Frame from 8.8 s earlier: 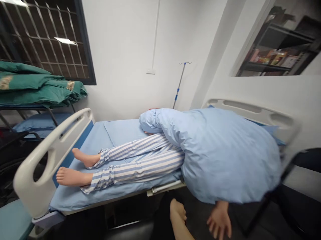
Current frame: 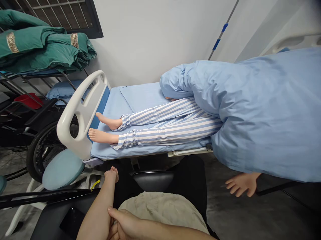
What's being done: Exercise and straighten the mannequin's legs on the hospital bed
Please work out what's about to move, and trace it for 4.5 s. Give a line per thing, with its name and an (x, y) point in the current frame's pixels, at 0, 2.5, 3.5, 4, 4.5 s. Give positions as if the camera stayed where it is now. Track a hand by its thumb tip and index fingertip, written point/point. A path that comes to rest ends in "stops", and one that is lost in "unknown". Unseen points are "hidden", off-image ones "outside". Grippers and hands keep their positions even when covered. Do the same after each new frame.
right hand: (111, 199)/(100, 237) outside/(94, 235) outside/(97, 239) outside outside

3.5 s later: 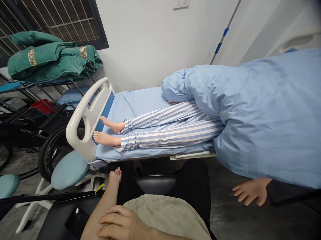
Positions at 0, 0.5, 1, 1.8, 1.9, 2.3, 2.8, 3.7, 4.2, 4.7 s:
right hand: (108, 235)/(98, 234) (110, 239)/(99, 235) (112, 239)/(99, 236) (114, 238)/(99, 237) outside/(98, 238) outside unknown

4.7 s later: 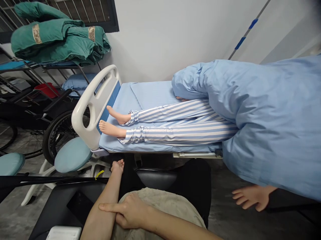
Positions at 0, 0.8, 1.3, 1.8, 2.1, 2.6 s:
right hand: (115, 216)/(102, 206) (113, 216)/(107, 196) (112, 215)/(105, 193) (113, 213)/(107, 189) (113, 213)/(108, 188) (116, 211)/(108, 186)

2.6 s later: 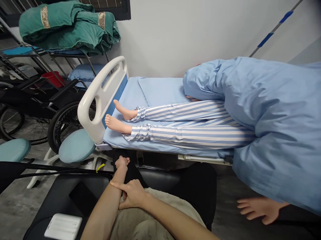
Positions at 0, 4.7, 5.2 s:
left hand: (122, 156)/(125, 157) (127, 120)/(126, 128) (141, 122)/(139, 129)

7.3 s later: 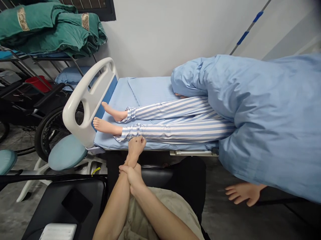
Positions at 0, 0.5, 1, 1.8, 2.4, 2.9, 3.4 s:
right hand: (120, 169)/(123, 166) (123, 169)/(127, 161) (121, 169)/(129, 156) (117, 182)/(125, 165) (117, 176)/(124, 164) (120, 171)/(131, 152) (120, 173)/(123, 160)

